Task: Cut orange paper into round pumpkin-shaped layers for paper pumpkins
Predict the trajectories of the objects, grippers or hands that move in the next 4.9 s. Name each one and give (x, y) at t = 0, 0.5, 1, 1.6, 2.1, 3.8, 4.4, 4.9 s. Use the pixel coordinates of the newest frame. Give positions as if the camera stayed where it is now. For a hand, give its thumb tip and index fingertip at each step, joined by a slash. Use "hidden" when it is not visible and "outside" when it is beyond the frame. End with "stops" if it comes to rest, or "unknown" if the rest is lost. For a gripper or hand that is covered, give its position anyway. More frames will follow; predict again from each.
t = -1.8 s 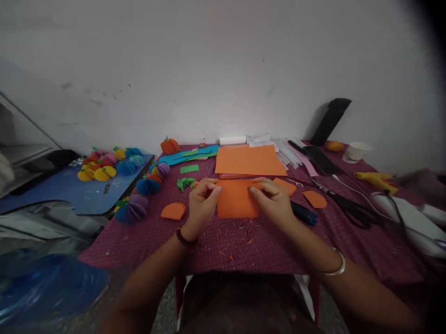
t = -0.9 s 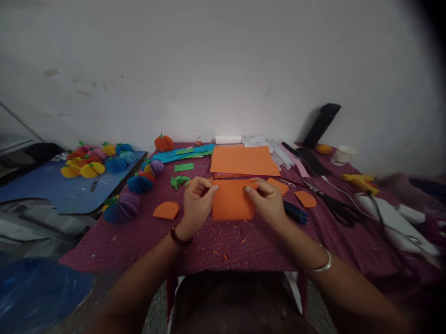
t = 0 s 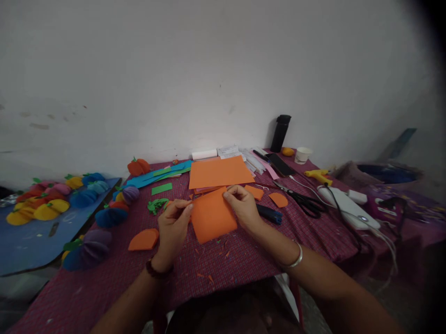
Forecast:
folded orange paper: (213, 215) (217, 216) (215, 217) (216, 221) (214, 226) (206, 203) (210, 204) (185, 189)
blue and black utility knife: (268, 213) (268, 213) (268, 213) (268, 213) (268, 213) (268, 213) (268, 213) (252, 206)
left hand: (193, 206)/(193, 207) (196, 208)/(195, 211) (195, 207)/(192, 210) (201, 213)/(202, 217) (210, 211)/(204, 221) (192, 201)/(194, 202) (196, 201)/(195, 208) (174, 195)/(176, 194)
right hand: (224, 194)/(227, 199) (225, 193)/(231, 199) (224, 194)/(227, 191) (222, 201)/(222, 203) (211, 210)/(205, 212) (217, 186)/(225, 192) (235, 170)/(234, 183) (259, 212)/(252, 204)

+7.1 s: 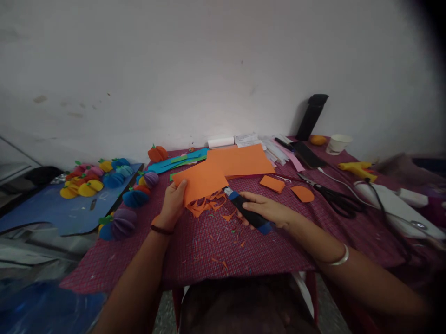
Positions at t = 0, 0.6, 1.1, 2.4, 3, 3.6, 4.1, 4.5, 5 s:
folded orange paper: (203, 181) (200, 183) (199, 185) (195, 189) (187, 182) (195, 178) (194, 178) (196, 180) (205, 186)
blue and black utility knife: (249, 212) (249, 212) (247, 213) (246, 219) (247, 220) (244, 220) (248, 217) stops
left hand: (189, 181)/(190, 178) (187, 181)/(190, 179) (187, 182)/(190, 180) (183, 185)/(186, 183) (175, 181)/(178, 178) (182, 180)/(185, 179) (183, 181)/(184, 184) (183, 181)/(186, 181) (194, 183)/(195, 183)
right hand: (242, 206)/(235, 200) (241, 206)/(235, 200) (240, 208)/(235, 203) (238, 214)/(230, 209) (242, 218)/(232, 212) (239, 217)/(230, 212) (242, 214)/(235, 208) (242, 212)/(235, 207) (239, 209)/(234, 204)

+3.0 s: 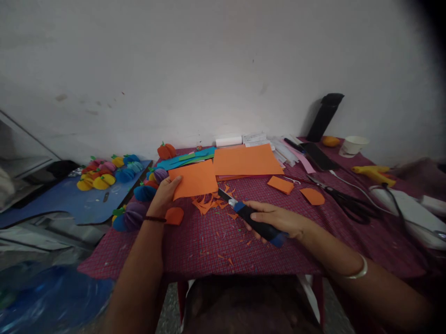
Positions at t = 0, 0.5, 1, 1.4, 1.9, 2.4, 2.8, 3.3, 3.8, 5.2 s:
folded orange paper: (195, 179) (203, 176) (202, 176) (204, 178) (213, 184) (214, 185) (214, 185) (215, 185) (214, 184) (214, 191)
left hand: (184, 178)/(187, 175) (191, 177)/(193, 176) (191, 178)/(192, 181) (191, 178)/(194, 178) (202, 181)/(203, 180) (202, 182)/(203, 181) unknown
right hand: (249, 217)/(239, 210) (246, 216)/(238, 211) (250, 212)/(242, 207) (249, 211)/(242, 206) (247, 208)/(241, 203) (249, 206)/(244, 201) (249, 204)/(243, 198) (249, 206)/(244, 200) (252, 209)/(246, 204) (250, 207)/(244, 200)

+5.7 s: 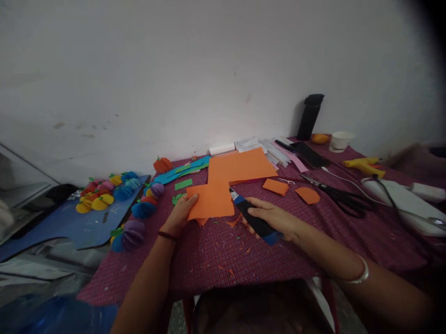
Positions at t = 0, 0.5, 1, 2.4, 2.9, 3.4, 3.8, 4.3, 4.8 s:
folded orange paper: (210, 200) (206, 197) (204, 201) (204, 200) (209, 206) (207, 204) (205, 198) (227, 222) (237, 193)
blue and black utility knife: (253, 218) (256, 207) (257, 217) (258, 217) (257, 213) (256, 209) (260, 205) (275, 223) (275, 223)
left hand: (201, 196)/(204, 197) (194, 194)/(197, 192) (195, 195)/(199, 196) (191, 194)/(194, 192) (197, 198)/(201, 197) (195, 197)/(198, 196) (193, 194)/(196, 192) (215, 205)/(219, 208) (217, 187)/(227, 188)
right hand: (246, 212)/(240, 206) (250, 205)/(246, 199) (262, 218)/(248, 211) (254, 217)/(245, 212) (253, 211)/(245, 206) (253, 207)/(247, 202) (263, 206)/(263, 208) (237, 201)/(235, 203) (242, 191)/(242, 190)

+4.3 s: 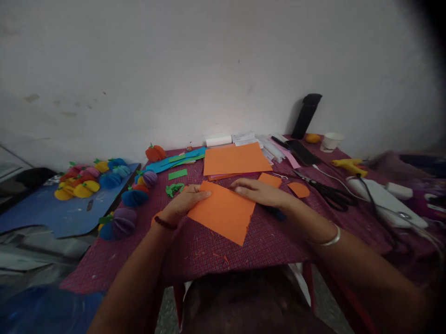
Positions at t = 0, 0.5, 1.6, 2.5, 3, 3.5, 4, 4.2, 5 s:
folded orange paper: (224, 212) (236, 184) (237, 196) (236, 198) (235, 186) (223, 188) (214, 184) (222, 186) (239, 212)
left hand: (213, 194)/(216, 198) (216, 176)/(225, 178) (224, 183)/(221, 181) (215, 192)/(216, 193) (212, 175)/(222, 171) (230, 190)/(226, 171) (231, 191)/(228, 183) (234, 194)/(232, 182) (246, 235)/(248, 228)
right hand: (235, 191)/(233, 193) (241, 181)/(240, 180) (245, 183)/(243, 186) (246, 186)/(247, 193) (245, 181)/(249, 181) (235, 189)/(237, 188) (235, 199)/(230, 197) (243, 187)/(238, 179) (234, 216)/(228, 210)

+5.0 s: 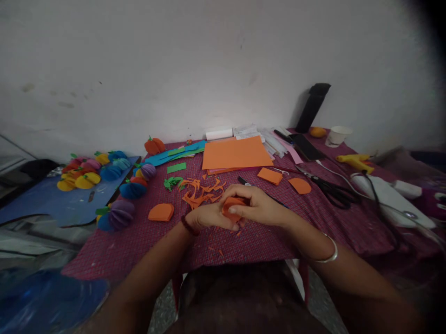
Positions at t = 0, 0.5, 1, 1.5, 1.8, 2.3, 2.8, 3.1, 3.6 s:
folded orange paper: (234, 208) (233, 212) (238, 213) (229, 202) (229, 202) (231, 204) (235, 205) (240, 207) (232, 196)
left hand: (240, 231)/(243, 224) (237, 232)/(247, 228) (235, 237)/(256, 225) (236, 220)/(240, 214) (235, 221)/(239, 215) (239, 222)/(239, 215) (226, 184)/(237, 199) (242, 196)/(242, 196) (230, 183)/(232, 186)
right hand: (228, 212)/(222, 206) (236, 218)/(218, 202) (243, 196)/(228, 194) (234, 194)/(233, 200) (232, 195)/(234, 201) (234, 192)/(237, 198) (238, 185)/(240, 188) (238, 186)/(239, 189) (231, 185)/(231, 181)

